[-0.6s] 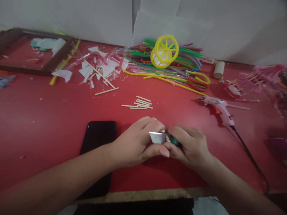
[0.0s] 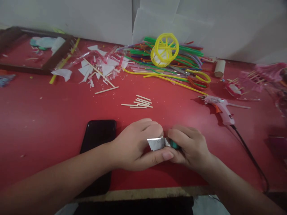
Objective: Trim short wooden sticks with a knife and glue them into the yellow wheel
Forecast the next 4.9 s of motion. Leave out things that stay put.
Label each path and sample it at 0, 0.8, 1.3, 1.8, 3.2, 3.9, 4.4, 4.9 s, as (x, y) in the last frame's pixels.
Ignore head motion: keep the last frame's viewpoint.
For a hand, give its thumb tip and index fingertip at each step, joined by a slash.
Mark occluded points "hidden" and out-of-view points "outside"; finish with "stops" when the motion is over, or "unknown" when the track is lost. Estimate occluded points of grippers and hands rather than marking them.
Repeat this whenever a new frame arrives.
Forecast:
left hand: (176, 156)/(154, 150) (177, 163)/(153, 149) (176, 161)/(153, 149) (176, 157)/(154, 147) (174, 153)/(154, 148) (174, 154)/(155, 148) (174, 153)/(155, 147) (172, 151)/(161, 146)
right hand: (165, 151)/(172, 147) (167, 154)/(172, 149) (164, 152)/(171, 149) (162, 148)/(172, 146) (163, 148)/(174, 148) (162, 148)/(172, 147) (162, 147)/(173, 147) (162, 144)/(171, 143)

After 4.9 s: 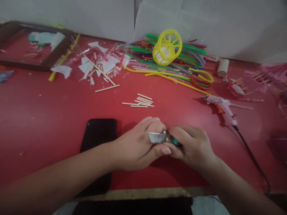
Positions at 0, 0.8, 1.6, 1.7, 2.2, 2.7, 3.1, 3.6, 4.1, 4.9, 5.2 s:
teal and black utility knife: (175, 140) (175, 142) (185, 114) (185, 112) (185, 112) (193, 117) stops
short wooden stick: (164, 133) (163, 134) (146, 118) (144, 116) (133, 101) (122, 86) (109, 90) (120, 92) (144, 107) (151, 116) (151, 115)
short wooden stick: hidden hidden hidden hidden hidden hidden hidden hidden (153, 97) (156, 114) (154, 115)
left hand: (175, 152)/(162, 146) (177, 154)/(158, 147) (151, 120)/(137, 129) (152, 126)/(136, 127) (142, 100)/(146, 110) (125, 86)/(130, 83) (109, 83)/(112, 85) (119, 83)/(120, 85) (147, 101)/(145, 97) (153, 118)/(153, 115) (153, 117)/(153, 115)
right hand: (164, 145)/(172, 143) (164, 146)/(172, 145) (177, 113)/(181, 108) (178, 113)/(181, 105) (181, 113)/(181, 103) (154, 112)/(151, 111) (144, 103)/(140, 106) (134, 105)/(134, 106) (151, 97)/(150, 91) (154, 120)/(154, 117) (154, 121)/(152, 118)

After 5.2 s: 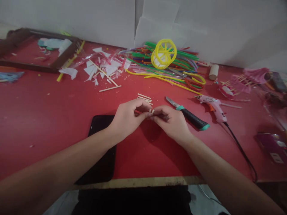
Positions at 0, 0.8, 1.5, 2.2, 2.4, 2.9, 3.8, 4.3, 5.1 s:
short wooden stick: (150, 112) (151, 119) stops
short wooden stick: (153, 112) (153, 119) stops
left hand: (151, 113)/(152, 111) (156, 114)/(152, 103) (155, 113)/(152, 104) (158, 114)/(153, 102) (158, 114)/(153, 102) (158, 115)/(153, 103) (158, 117)/(152, 105) (159, 115)/(151, 105) (158, 116)/(151, 107)
right hand: (152, 118)/(151, 115) (150, 134)/(150, 107) (151, 130)/(150, 107) (152, 131)/(151, 108) stops

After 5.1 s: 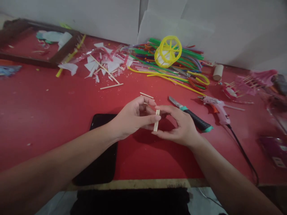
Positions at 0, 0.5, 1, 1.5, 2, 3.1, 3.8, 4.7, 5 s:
teal and black utility knife: (190, 113) (190, 113) (190, 113) (189, 113) (183, 124) (184, 127) (186, 128) (179, 123) (191, 106)
short wooden stick: (156, 120) (155, 120) (155, 121) (155, 120) (155, 125) (155, 126) (155, 126) (156, 124) (157, 120)
short wooden stick: (157, 120) (157, 120) (157, 121) (157, 120) (157, 125) (157, 127) (157, 127) (158, 125) (159, 121)
left hand: (161, 117)/(154, 107) (161, 117)/(154, 107) (162, 117)/(154, 106) (160, 117)/(150, 105) (162, 122)/(152, 110) (159, 123)/(153, 114) (159, 124)/(151, 113) (159, 123)/(151, 113) (162, 118)/(149, 109)
right hand: (154, 132)/(155, 110) (153, 131)/(154, 110) (153, 131)/(154, 111) (180, 114)/(181, 103) (186, 125)/(170, 113) (189, 131)/(170, 119) (191, 133)/(172, 119) (183, 126)/(166, 110) (175, 107)/(171, 104)

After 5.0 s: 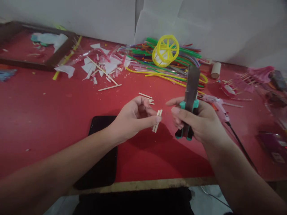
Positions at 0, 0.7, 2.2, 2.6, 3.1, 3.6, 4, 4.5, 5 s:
teal and black utility knife: (190, 106) (184, 110) (187, 111) (173, 122) (173, 125) (174, 126) stops
short wooden stick: (156, 121) (155, 120) (158, 114) hidden hidden hidden hidden hidden hidden
short wooden stick: (158, 121) (166, 121) hidden hidden hidden hidden hidden hidden hidden
left hand: (161, 119)/(149, 110) (160, 120)/(152, 114) (158, 115)/(160, 123) (160, 121)/(163, 129) (160, 124)/(160, 133) (160, 126)/(162, 132) (161, 127)/(161, 133) (159, 126)/(161, 133) (158, 127)/(160, 133)
right hand: (174, 108)/(170, 104) (168, 114)/(168, 116) (186, 115)/(177, 107) (164, 126)/(164, 119) (163, 130)/(165, 125) (164, 130)/(167, 127) (163, 131)/(168, 129) stops

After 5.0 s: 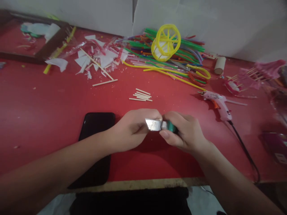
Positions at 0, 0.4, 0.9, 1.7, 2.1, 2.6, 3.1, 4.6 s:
teal and black utility knife: (171, 127) (171, 128) (173, 125) (169, 119) (168, 124) (170, 124) stops
left hand: (154, 126)/(156, 132) (152, 127)/(155, 134) (150, 124)/(152, 133) (153, 118)/(155, 120) (147, 124)/(157, 122) (147, 123)/(156, 124) (146, 126)/(156, 125) (150, 124)/(155, 126)
right hand: (159, 132)/(165, 129) (159, 133)/(166, 130) (160, 132)/(168, 128) (159, 127)/(161, 118) (161, 128)/(160, 126) (161, 128)/(162, 126) (162, 129)/(161, 127) (160, 131)/(162, 129)

